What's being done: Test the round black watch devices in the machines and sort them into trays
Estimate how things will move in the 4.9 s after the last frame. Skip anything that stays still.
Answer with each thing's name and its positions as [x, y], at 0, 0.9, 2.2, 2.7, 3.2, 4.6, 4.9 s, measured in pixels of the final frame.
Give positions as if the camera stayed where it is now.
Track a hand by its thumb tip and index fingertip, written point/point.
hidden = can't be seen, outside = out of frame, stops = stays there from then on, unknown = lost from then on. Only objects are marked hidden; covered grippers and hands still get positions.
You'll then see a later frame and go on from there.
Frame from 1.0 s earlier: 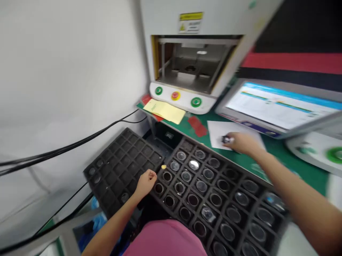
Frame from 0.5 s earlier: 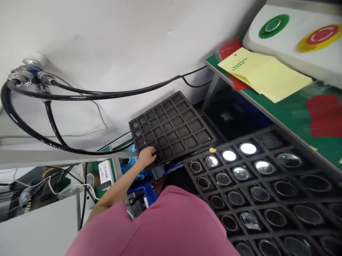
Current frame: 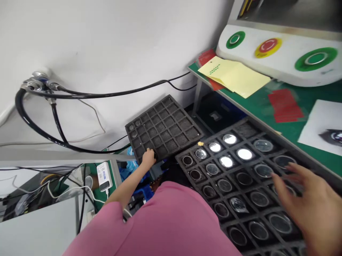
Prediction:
round black watch: [154, 154] outside [181, 134] [171, 124] [171, 124] [231, 125] [246, 112]
sheet of red stickers: [285, 105] [285, 105] [285, 105] [280, 98] [279, 98] [251, 128] [247, 128]
clear protective film: hidden [241, 204] hidden hidden hidden outside outside
left hand: [157, 157]/[155, 153] [266, 220]/[265, 211] [180, 133]/[182, 137] [170, 125]/[172, 126] [171, 125]/[172, 127] [223, 130]/[221, 128] [237, 116]/[236, 118]
right hand: [272, 172]/[288, 161] [292, 218]/[285, 209] outside [276, 114]/[279, 113] [269, 113]/[271, 112] [283, 112]/[286, 111] [271, 100]/[273, 97]

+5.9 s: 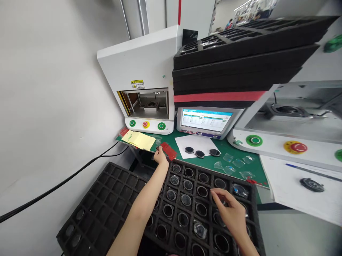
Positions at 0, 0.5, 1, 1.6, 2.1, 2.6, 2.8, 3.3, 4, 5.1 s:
round black watch: [158, 149] [187, 172] [212, 208] [197, 210] [206, 230] [206, 229] [206, 230] [200, 221] [198, 213] [208, 238]
small red sticker: hidden [215, 193] [215, 184] [211, 192] [211, 209] [212, 233] [211, 230] [206, 218] [201, 204] hidden
left hand: [162, 144]/[162, 144] [186, 167]/[189, 170] [205, 206]/[204, 192] [209, 240]/[200, 194] [214, 251]/[208, 203] [213, 246]/[209, 203] [208, 239]/[209, 209] [207, 238]/[204, 199] [199, 204]/[206, 214] [200, 206]/[215, 241]
right hand: [212, 193]/[211, 194] [219, 201]/[217, 194] [215, 209]/[213, 186] [210, 209]/[210, 198] [212, 226]/[218, 244] [210, 225]/[217, 250] [210, 222]/[217, 250] [204, 214]/[212, 230] [209, 222]/[215, 207] [206, 246]/[231, 216]

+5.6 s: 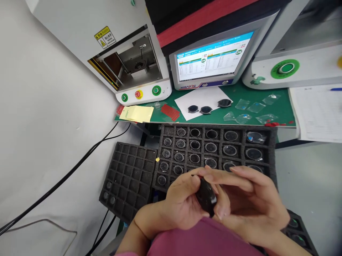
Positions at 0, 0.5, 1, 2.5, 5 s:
round black watch: [206, 196] [212, 207] [204, 193] [200, 98] [200, 98]
black foam tray full of watches: [211, 167] [211, 167] [211, 167] [205, 172] [127, 172]
left hand: [196, 173]/[217, 201] [200, 182]/[220, 208] [191, 171]/[204, 201] [162, 157]/[161, 156] [145, 172]/[142, 170]
right hand: [210, 208]/[241, 173] [208, 216]/[241, 181] [206, 204]/[229, 182] unknown

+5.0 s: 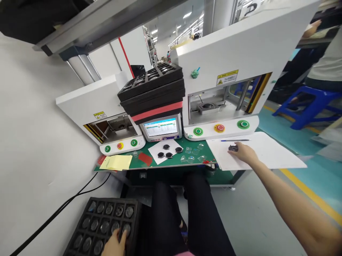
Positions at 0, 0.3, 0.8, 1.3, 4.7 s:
round black watch: [233, 149] [193, 168] [152, 187] [154, 188] hidden
black foam tray full of watches: [104, 231] [95, 247] stops
left hand: [124, 229]/[121, 229] [153, 200]/[157, 197] [153, 184]/[159, 180] [155, 186]/[160, 181] [165, 190]/[154, 188]
right hand: [226, 144]/[229, 143] [186, 169]/[192, 157] [157, 191]/[156, 179] [159, 185]/[161, 191] [186, 196]/[193, 194]

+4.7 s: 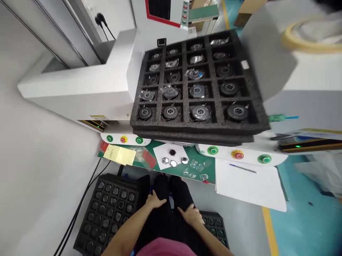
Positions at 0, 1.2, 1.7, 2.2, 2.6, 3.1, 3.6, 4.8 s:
round black watch: hidden hidden [126, 126] [129, 117] [134, 146] [164, 225] [170, 229] [171, 211]
left hand: [165, 200]/[155, 191] [162, 230]/[168, 217] [129, 128]/[130, 124] [131, 111]/[129, 109] [133, 143]/[137, 142] [166, 227]/[166, 222] [170, 231]/[174, 226] [171, 214]/[175, 210]
right hand: [181, 206]/[186, 204] [182, 202]/[191, 197] [177, 185]/[185, 179] [177, 181]/[185, 176] [176, 184]/[184, 177] [178, 208]/[178, 203] [175, 231]/[177, 238] [177, 213]/[177, 217]

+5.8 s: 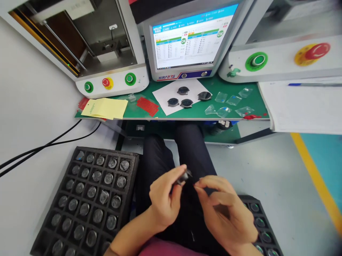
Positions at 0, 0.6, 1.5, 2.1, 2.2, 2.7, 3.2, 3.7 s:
round black watch: [183, 177] [170, 160] [173, 143] [183, 148] [184, 149] [176, 153] [179, 160] [182, 164]
clear protective film: [223, 112] [223, 112] [223, 112] [223, 112] [223, 112] [223, 110] [198, 147] [187, 163]
small red sticker: hidden [213, 155] [167, 179] [169, 181] [169, 181] [157, 176] [150, 185] [161, 204]
left hand: [178, 179]/[184, 167] [170, 162]/[173, 156] [170, 146]/[173, 139] [180, 151]/[185, 144] [181, 151]/[185, 146] [178, 153]/[180, 152] [180, 157]/[183, 158] [188, 168]/[188, 159]
right hand: [202, 189]/[208, 210] [213, 156]/[225, 158] [172, 178]/[173, 181] [178, 179]/[182, 165] [191, 167]/[192, 160] [219, 112]/[216, 114] [204, 157]/[196, 154] [188, 181]/[184, 182]

